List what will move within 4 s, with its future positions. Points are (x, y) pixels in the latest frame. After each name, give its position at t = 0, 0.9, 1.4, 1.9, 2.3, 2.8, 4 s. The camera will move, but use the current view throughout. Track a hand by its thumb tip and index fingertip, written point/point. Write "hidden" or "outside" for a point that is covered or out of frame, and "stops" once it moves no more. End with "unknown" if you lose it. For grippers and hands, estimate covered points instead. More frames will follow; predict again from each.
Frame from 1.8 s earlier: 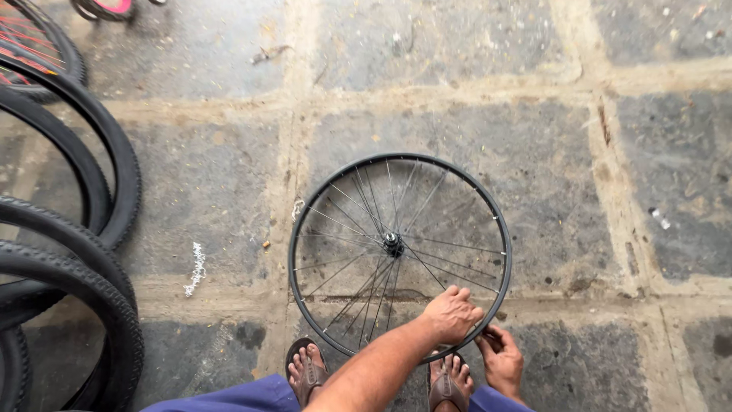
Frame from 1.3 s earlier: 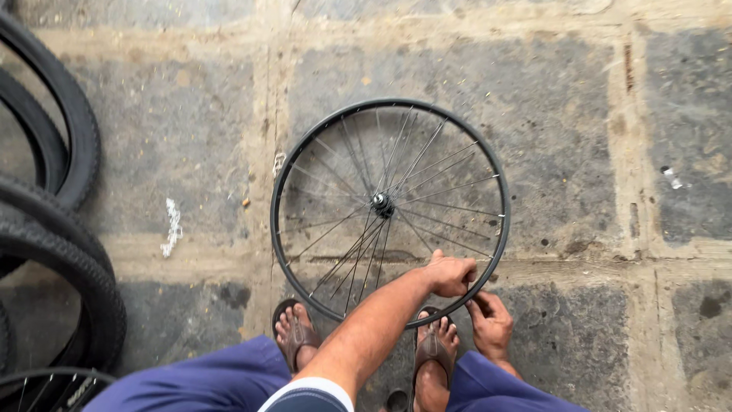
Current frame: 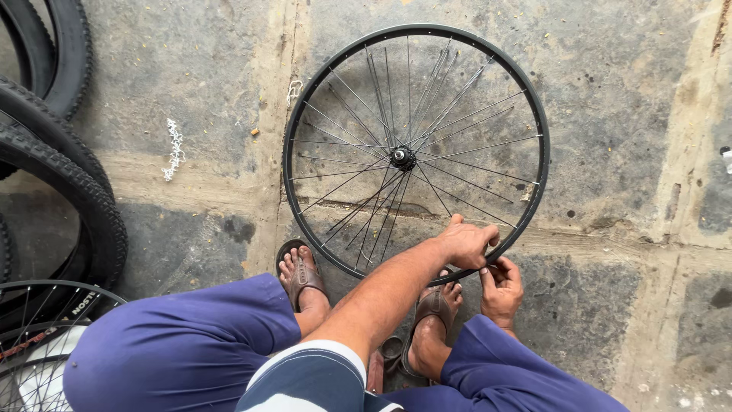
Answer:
black spoked bicycle wheel without tire: (404, 158) (404, 159) (404, 156) (406, 156) (404, 163) (372, 154) (371, 154)
left hand: (481, 263)/(490, 245) (483, 261)/(491, 248) (483, 262)/(493, 249) (373, 215)/(355, 199) (366, 226)/(355, 219) (359, 224)/(346, 219) (408, 221)/(406, 213)
right hand: (484, 269)/(494, 258) (482, 271)/(494, 258) (483, 272)/(493, 258) (496, 230)/(499, 204) (390, 166)/(386, 161) (365, 178)/(366, 185) (410, 252)/(408, 234)

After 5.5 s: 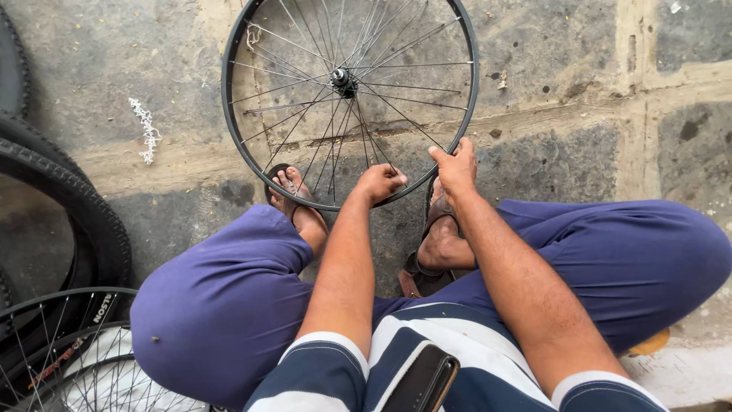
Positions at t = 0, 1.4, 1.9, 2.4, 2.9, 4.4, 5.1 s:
black spoked bicycle wheel without tire: (344, 82) (383, 82) (315, 107) (288, 147) (267, 166) (269, 168) (269, 178)
left hand: (410, 176)/(402, 178) (343, 133)/(363, 139) (352, 174)/(359, 172) (362, 184)/(374, 178) (359, 194)/(368, 185) (347, 194)/(356, 181) (354, 206)/(357, 191)
right hand: (432, 148)/(460, 135) (558, 239)/(564, 232) (534, 233)/(535, 233) (705, 177)/(721, 168) (387, 225)/(390, 219) (371, 229)/(370, 214) (381, 243)/(372, 226)

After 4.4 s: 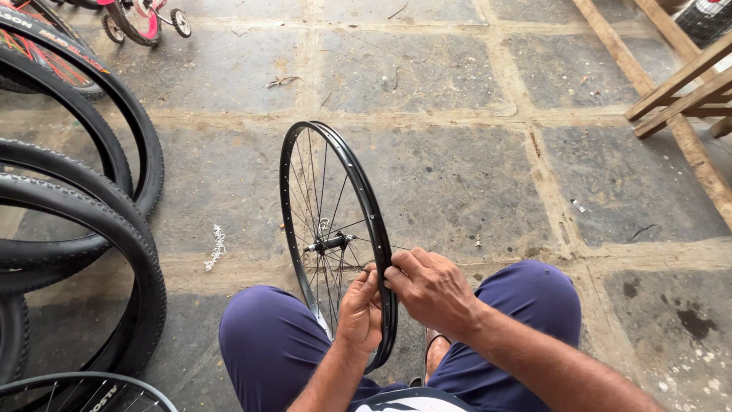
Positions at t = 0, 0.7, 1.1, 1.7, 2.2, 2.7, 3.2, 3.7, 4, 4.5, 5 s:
black spoked bicycle wheel without tire: (331, 244) (329, 250) (330, 247) (329, 250) (330, 251) (330, 251) (331, 252) (329, 253) (334, 249) (361, 247) (355, 245)
left hand: (372, 274)/(378, 267) (375, 284)/(378, 275) (377, 284)/(379, 272) (379, 284)/(381, 281) (382, 290)/(383, 282) (381, 287)/(382, 280) (386, 286)/(388, 280) (387, 291)/(387, 283) (380, 294)/(381, 288) (351, 297)/(358, 292) (365, 303)/(371, 296)
right hand: (389, 281)/(390, 271) (395, 291)/(391, 276) (398, 288)/(392, 275) (395, 299)/(392, 286) (403, 295)/(398, 282) (403, 298)/(398, 284) (403, 301)/(401, 287) (403, 301)/(401, 291) (478, 285)/(491, 268) (566, 364)/(573, 363) (540, 397)/(541, 397)

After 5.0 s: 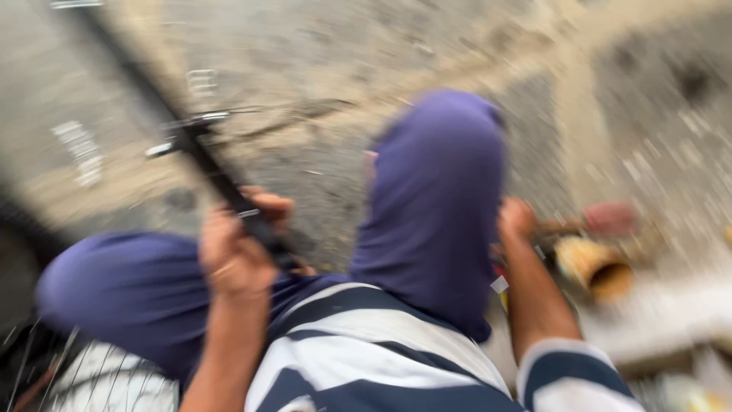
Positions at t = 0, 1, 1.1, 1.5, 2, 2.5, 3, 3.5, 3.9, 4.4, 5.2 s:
black spoked bicycle wheel without tire: (189, 134) (139, 171) (138, 170) (132, 160) (133, 170) (144, 178) (144, 181) (150, 174) (146, 175) (147, 175) (151, 170)
left hand: (236, 213)/(248, 196) (245, 198)/(250, 177) (242, 189)/(254, 177) (270, 185)/(248, 161) (268, 194)/(274, 184) (269, 192)/(272, 178) (269, 197)/(275, 184) (275, 195)/(280, 182) (274, 198)/(279, 179) (272, 198)/(278, 180) (277, 193)/(279, 178)
right hand: (502, 207)/(504, 206) (468, 125)/(467, 110) (329, 209)/(310, 207) (194, 152)/(184, 147) (176, 131)/(170, 124) (181, 85)/(171, 77) (199, 94)/(183, 91) (299, 240)/(290, 239) (281, 240)/(277, 246) (278, 238)/(267, 238) (282, 230)/(280, 220)

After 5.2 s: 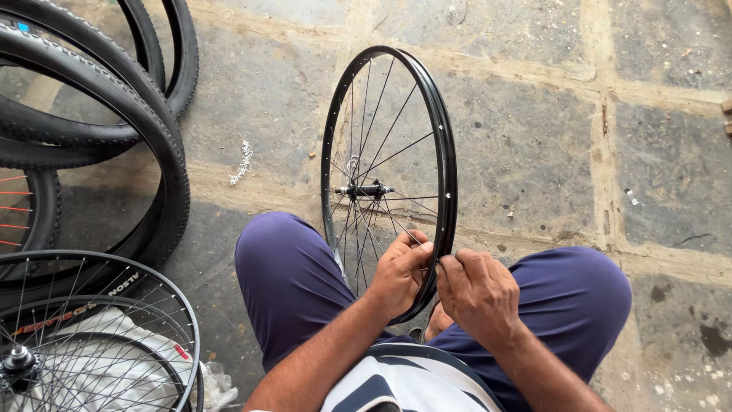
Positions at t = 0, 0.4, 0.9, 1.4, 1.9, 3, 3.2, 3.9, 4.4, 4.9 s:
left hand: (424, 246)/(424, 238) (424, 245)/(423, 238) (418, 238)/(423, 239) (403, 231)/(423, 238) (405, 232)/(423, 237) (398, 231)/(424, 235) (395, 231)/(422, 235) (396, 230)/(423, 234) (394, 229)/(422, 233) (424, 257)/(434, 251)
right hand: (438, 266)/(445, 258) (440, 268)/(444, 255) (439, 268)/(445, 253) (440, 265)/(446, 254) (439, 267)/(445, 253) (437, 267)/(440, 254) (437, 266)/(441, 255) (438, 265)/(443, 255) (438, 263)/(441, 254) (462, 214)/(470, 203)

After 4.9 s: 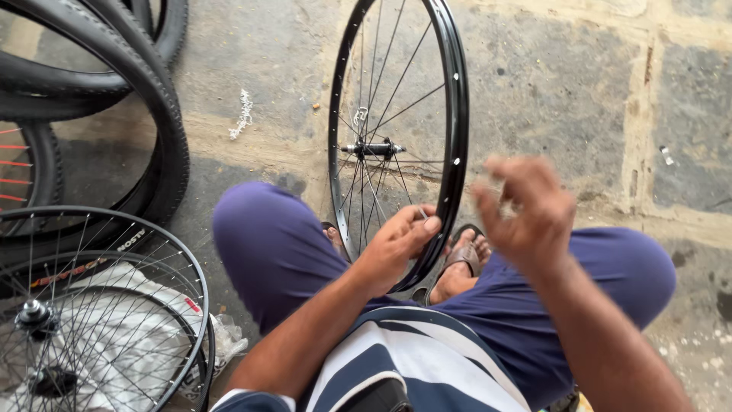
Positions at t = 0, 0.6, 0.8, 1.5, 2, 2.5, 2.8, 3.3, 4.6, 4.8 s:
black spoked bicycle wheel without tire: (374, 150) (404, 134) (426, 135) (429, 122) (421, 128) (424, 126) (434, 124) (428, 128) stops
left hand: (432, 223)/(443, 216) (426, 94)/(388, 104) (428, 53)/(396, 48) (470, 41)/(443, 24) (414, 161)/(413, 119) (412, 130)/(415, 123) (420, 122)/(421, 115) (425, 113)/(425, 114) (416, 179)/(410, 178) (412, 185)/(401, 179)
right hand: (476, 178)/(487, 165) (508, 124)/(518, 113) (506, 135)/(512, 124) (441, 161)/(438, 135) (421, 160)/(420, 146) (422, 153)/(419, 140) (430, 159)/(433, 152) (450, 193)/(454, 202) (408, 207)/(412, 208) (435, 163)/(435, 164)

